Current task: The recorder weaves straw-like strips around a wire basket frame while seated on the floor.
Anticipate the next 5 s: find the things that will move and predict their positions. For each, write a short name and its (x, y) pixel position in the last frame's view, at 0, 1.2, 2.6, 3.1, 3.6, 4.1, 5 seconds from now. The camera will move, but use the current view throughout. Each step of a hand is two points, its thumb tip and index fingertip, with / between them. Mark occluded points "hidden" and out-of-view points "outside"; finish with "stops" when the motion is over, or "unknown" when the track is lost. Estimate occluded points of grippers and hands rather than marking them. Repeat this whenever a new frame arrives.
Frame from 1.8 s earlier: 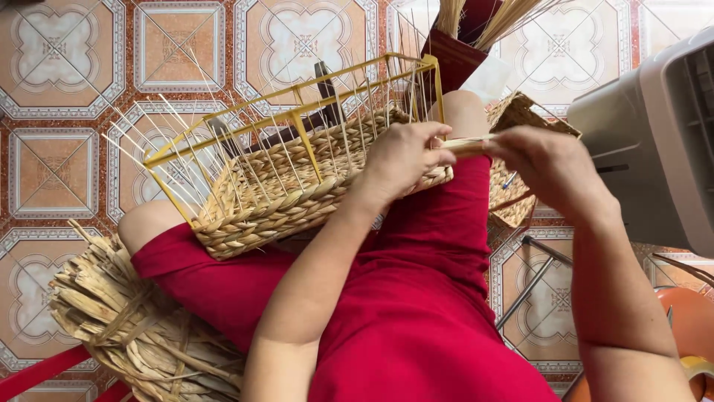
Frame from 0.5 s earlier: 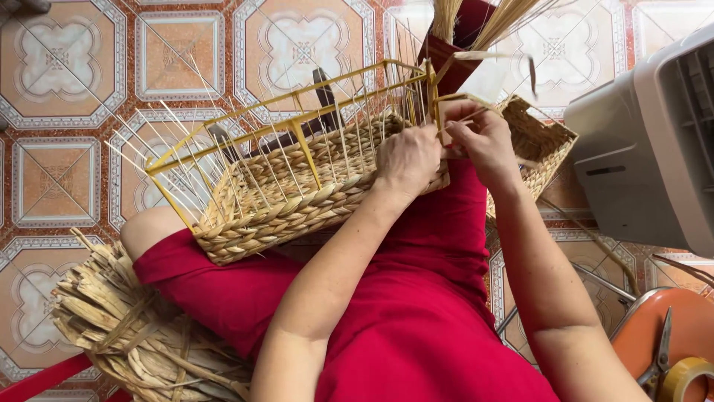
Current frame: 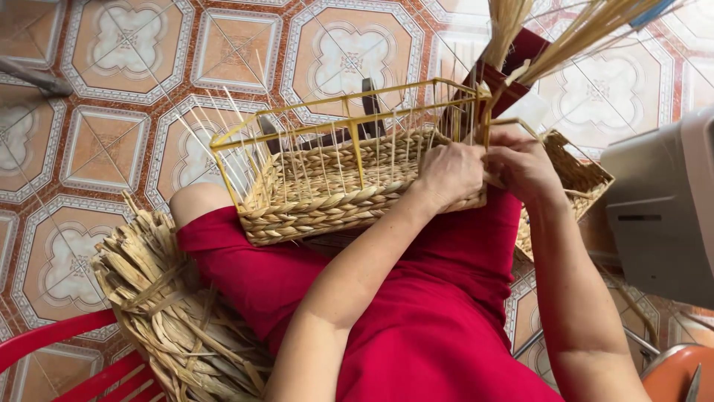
yellow wire-frame basket, partly woven: (357, 170) (369, 165) (346, 164) (352, 162) (338, 150) (351, 236) (359, 224)
dried straw weaving strip: (496, 125) (529, 138) (492, 173) (498, 134) (480, 95) (361, 213) (328, 140)
left hand: (471, 158)/(473, 165) (514, 308)/(515, 307) (471, 150)/(478, 145) (492, 143)/(485, 134) (399, 68)/(380, 55) (279, 237)/(274, 231) (277, 250)/(266, 241)
right hand: (489, 150)/(481, 141) (519, 148)/(511, 153) (503, 191)/(504, 181) (490, 137)/(488, 128) (549, 139)/(523, 131) (503, 149)/(475, 135) (346, 257)/(327, 248)

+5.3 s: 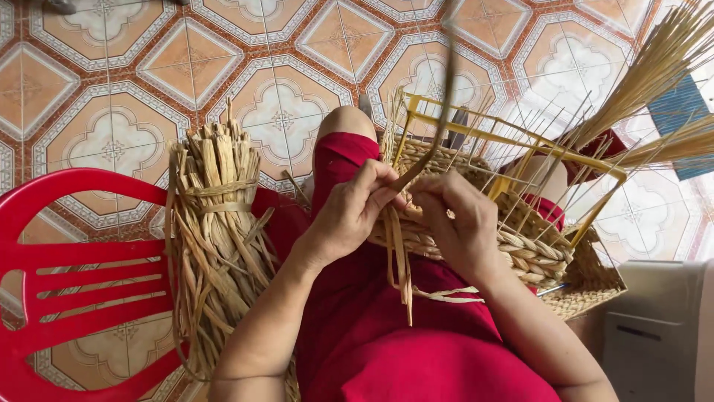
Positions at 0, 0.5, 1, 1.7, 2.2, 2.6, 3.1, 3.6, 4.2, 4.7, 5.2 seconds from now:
yellow wire-frame basket, partly woven: (491, 201) (487, 191) (495, 204) (476, 200) (491, 199) (495, 197) (495, 196) (497, 198) (495, 200) (493, 197) (494, 193)
dried straw weaving strip: (437, 128) (464, 224) (417, 229) (493, 184) (505, 217) (498, 209) (489, 234) (521, 247) (500, 206) (529, 228) (508, 236)
left hand: (395, 187)/(392, 179) (417, 195)/(425, 188) (407, 185)/(409, 178) (425, 195)/(411, 200) (419, 213)/(421, 197) (436, 208)/(431, 204) (450, 222)/(449, 210) (408, 195)/(415, 181) (456, 219)/(446, 216) (446, 205)/(442, 201) (445, 206)/(444, 198)
right hand: (420, 195)/(421, 185) (467, 240)/(475, 230) (425, 258)/(432, 257) (499, 246)/(492, 228) (461, 206)/(460, 194) (525, 272)/(513, 237) (488, 249)/(497, 231) (633, 299)/(627, 295) (524, 244)/(515, 232) (455, 244)/(455, 231) (514, 247)/(522, 232)

